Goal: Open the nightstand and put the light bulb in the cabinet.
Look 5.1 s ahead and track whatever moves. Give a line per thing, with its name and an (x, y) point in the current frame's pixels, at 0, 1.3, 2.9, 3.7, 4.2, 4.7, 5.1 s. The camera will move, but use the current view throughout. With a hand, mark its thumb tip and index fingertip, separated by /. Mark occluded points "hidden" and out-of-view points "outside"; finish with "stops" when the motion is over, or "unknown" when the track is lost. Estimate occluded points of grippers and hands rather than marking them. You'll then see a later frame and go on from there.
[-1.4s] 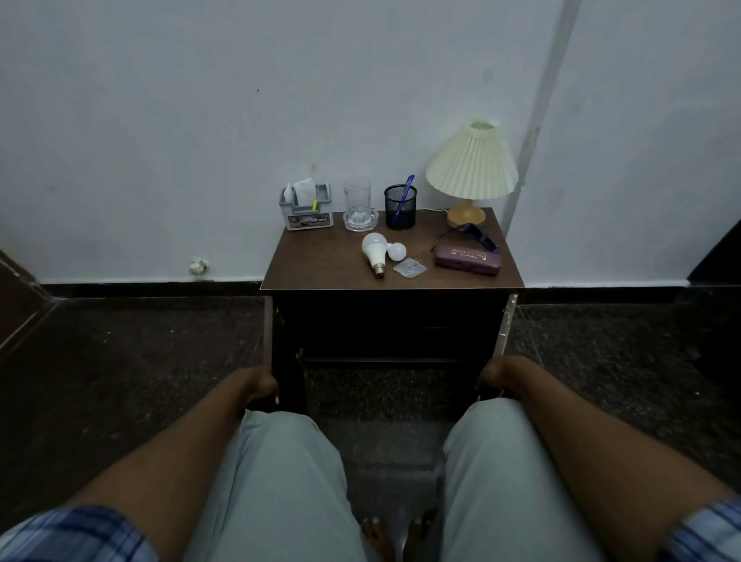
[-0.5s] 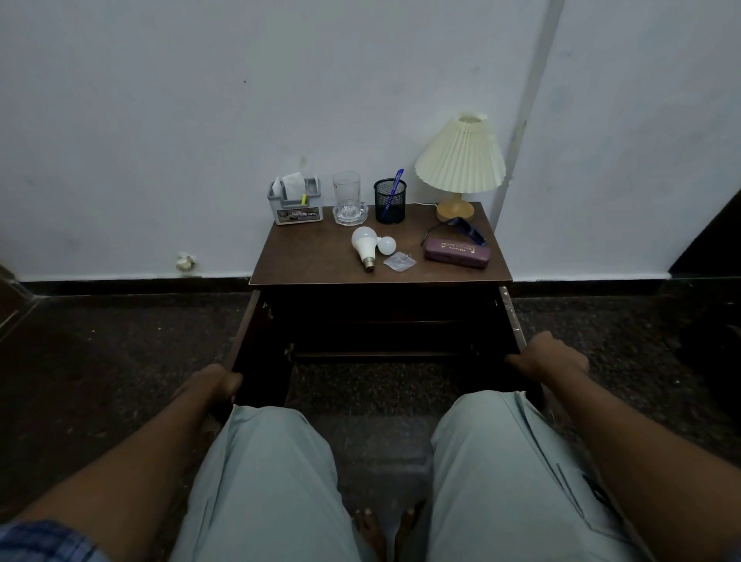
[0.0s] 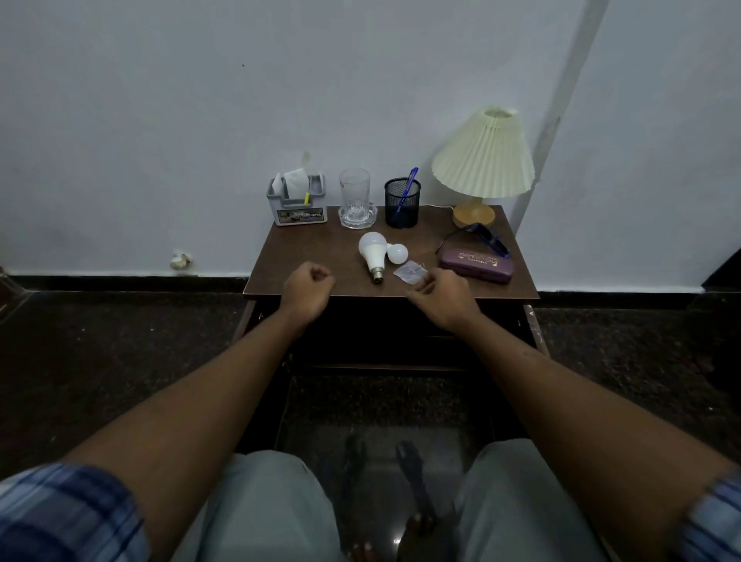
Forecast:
large white light bulb: (373, 254) (343, 299) hidden (306, 295) stops
left hand: (333, 280)/(332, 278) (331, 296)/(325, 295) (308, 310)/(299, 310) (329, 333)/(320, 325) (349, 287)/(351, 278) (376, 257)/(377, 249) (385, 254)/(389, 248)
right hand: (408, 295)/(416, 297) (370, 310)/(374, 301) (325, 304)/(334, 302) (337, 330)/(344, 314) (384, 284)/(389, 280) (387, 253)/(402, 240) (385, 246)/(397, 243)

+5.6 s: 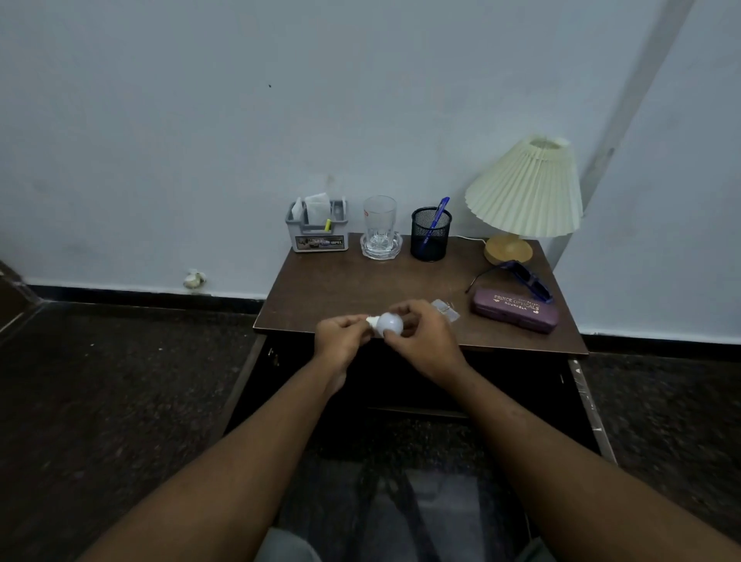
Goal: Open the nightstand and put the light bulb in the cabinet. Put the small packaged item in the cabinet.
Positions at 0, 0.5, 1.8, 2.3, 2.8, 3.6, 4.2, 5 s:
small white light bulb: (387, 324) (370, 385) hidden hidden hidden hidden (370, 344) (370, 344)
left hand: (370, 327)/(373, 322) (352, 377)/(356, 376) unknown
right hand: (386, 333)/(391, 317) (365, 395)/(375, 382) unknown

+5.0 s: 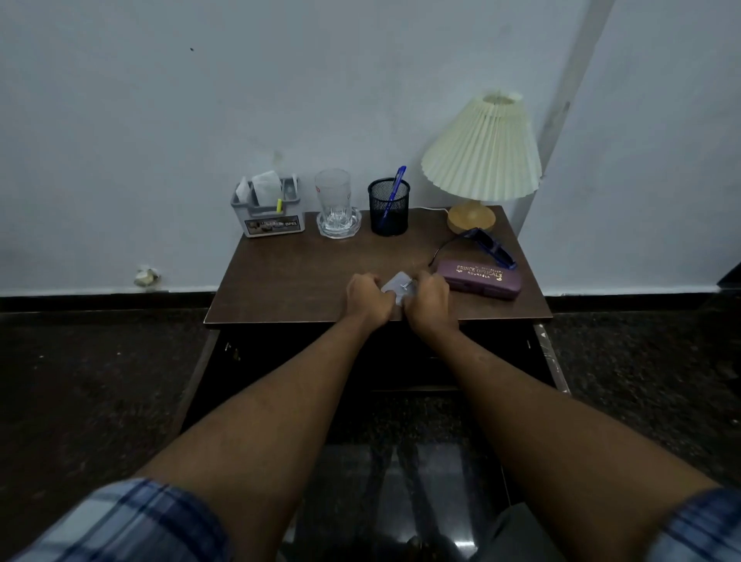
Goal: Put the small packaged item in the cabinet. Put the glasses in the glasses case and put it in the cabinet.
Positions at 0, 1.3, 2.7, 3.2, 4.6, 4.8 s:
small clear square packet: (399, 287) (398, 370) hidden hidden hidden hidden
left hand: (387, 292)/(380, 289) (375, 367)/(381, 368) (369, 336)/(373, 335) (373, 350)/(385, 347) (456, 270)/(465, 262) (439, 278)/(444, 282)
right hand: (413, 293)/(416, 285) (419, 375)/(418, 374) (392, 322)/(396, 322) (394, 358)/(391, 364) (503, 262)/(510, 263) (501, 249)/(505, 246)

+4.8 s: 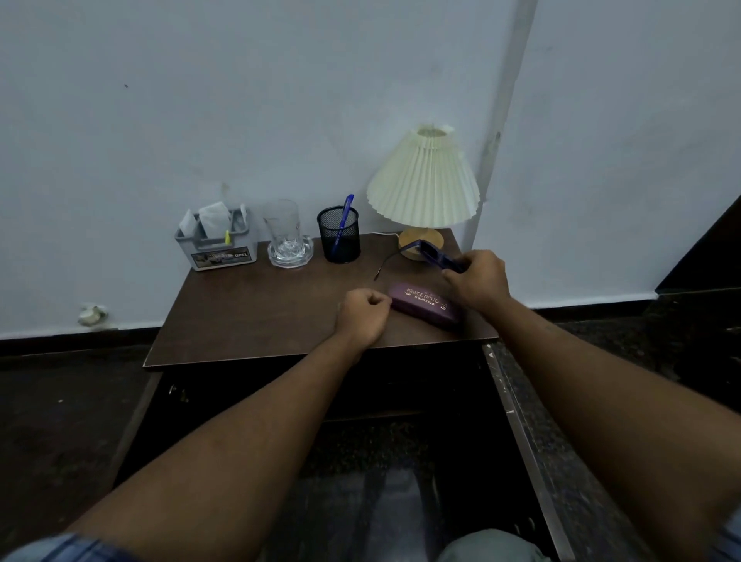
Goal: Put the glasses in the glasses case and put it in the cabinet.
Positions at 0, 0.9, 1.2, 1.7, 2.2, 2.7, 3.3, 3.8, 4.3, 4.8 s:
blue sunglasses: (437, 256) (323, 296) (329, 296) (306, 275) (316, 296) (303, 312) stops
purple glasses case: (425, 305) (425, 305) (425, 305) (425, 305) (425, 305) (425, 305) (425, 305) (418, 301) (397, 314) (319, 340)
left hand: (386, 305)/(391, 309) (281, 286)/(282, 270) (304, 300)/(314, 277) (321, 294)/(324, 288) (280, 309)/(281, 293) (273, 315)/(272, 314) (274, 317)/(276, 307) (398, 312)/(386, 291) (397, 330)/(382, 296) (326, 362)/(317, 321)
right hand: (445, 273)/(449, 270) (356, 300)/(358, 290) (361, 283)/(350, 273) (350, 275)/(343, 280) (349, 293)/(348, 293) (333, 305)/(331, 304) (342, 306)/(342, 303) (414, 319)/(423, 289) (402, 332)/(401, 303) (333, 350)/(329, 325)

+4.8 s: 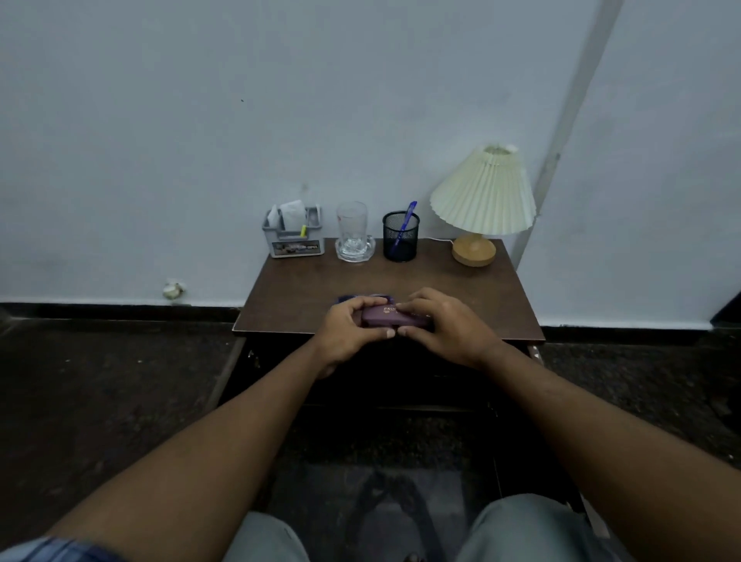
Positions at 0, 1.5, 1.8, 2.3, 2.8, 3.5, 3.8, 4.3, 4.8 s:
blue sunglasses: (366, 297) (359, 302) (360, 296) (369, 297) (377, 296) (384, 324) (394, 326) hidden hidden
purple glasses case: (393, 317) (381, 357) (382, 355) (379, 328) (385, 316) (385, 306) (395, 309) (402, 328) (400, 328)
left hand: (393, 339)/(385, 306) (364, 381)/(345, 327) (365, 380)/(345, 326) (367, 356)/(344, 299) (371, 346)/(346, 281) (372, 345)/(353, 274) (373, 346)/(355, 278) (377, 346)/(376, 320) (375, 320)/(370, 315)
right hand: (402, 329)/(398, 308) (368, 301)/(368, 297) (369, 295)/(371, 296) (379, 296)/(379, 295) (394, 298)/(389, 295) (401, 310)/(394, 306) (446, 272)/(448, 274) (438, 313)/(423, 315) (422, 314)/(422, 319)

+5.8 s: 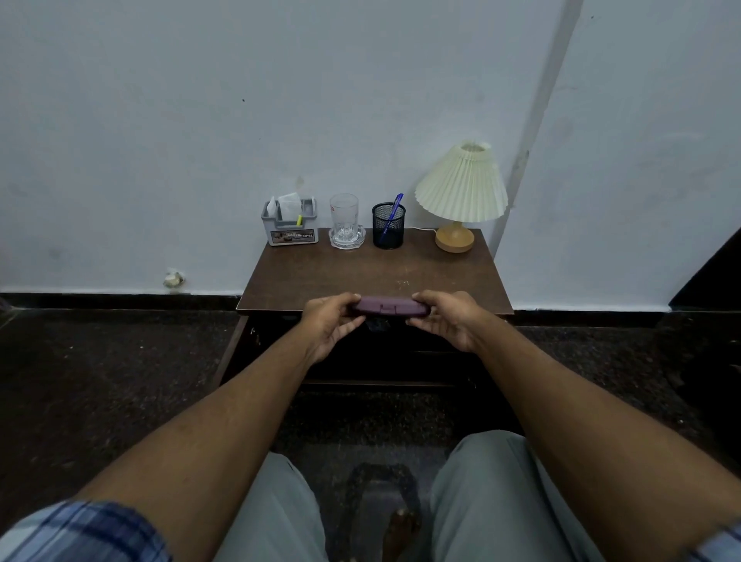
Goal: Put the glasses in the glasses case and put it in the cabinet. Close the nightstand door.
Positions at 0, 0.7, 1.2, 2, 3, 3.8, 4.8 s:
purple glasses case: (390, 306) (414, 347) (435, 319) (434, 321) (434, 321) (434, 321) hidden
brown wooden cabinet door: (237, 356) (237, 356) (237, 356) (237, 356) (242, 400) (278, 382) (310, 338)
brown cabinet door with chipped edge: (504, 411) (504, 411) (504, 411) (504, 411) (522, 403) (467, 380) (439, 345)
left hand: (360, 299)/(357, 299) (390, 349)/(388, 344) (407, 338)/(405, 339) (390, 348)/(393, 347) (209, 432)/(213, 438) (314, 400)/(312, 416) (354, 338)/(355, 347)
right hand: (412, 299)/(414, 306) (438, 346)/(447, 344) (448, 333)/(448, 337) (450, 327)/(454, 328) (555, 454)/(548, 468) (438, 419)/(442, 428) (391, 341)/(390, 356)

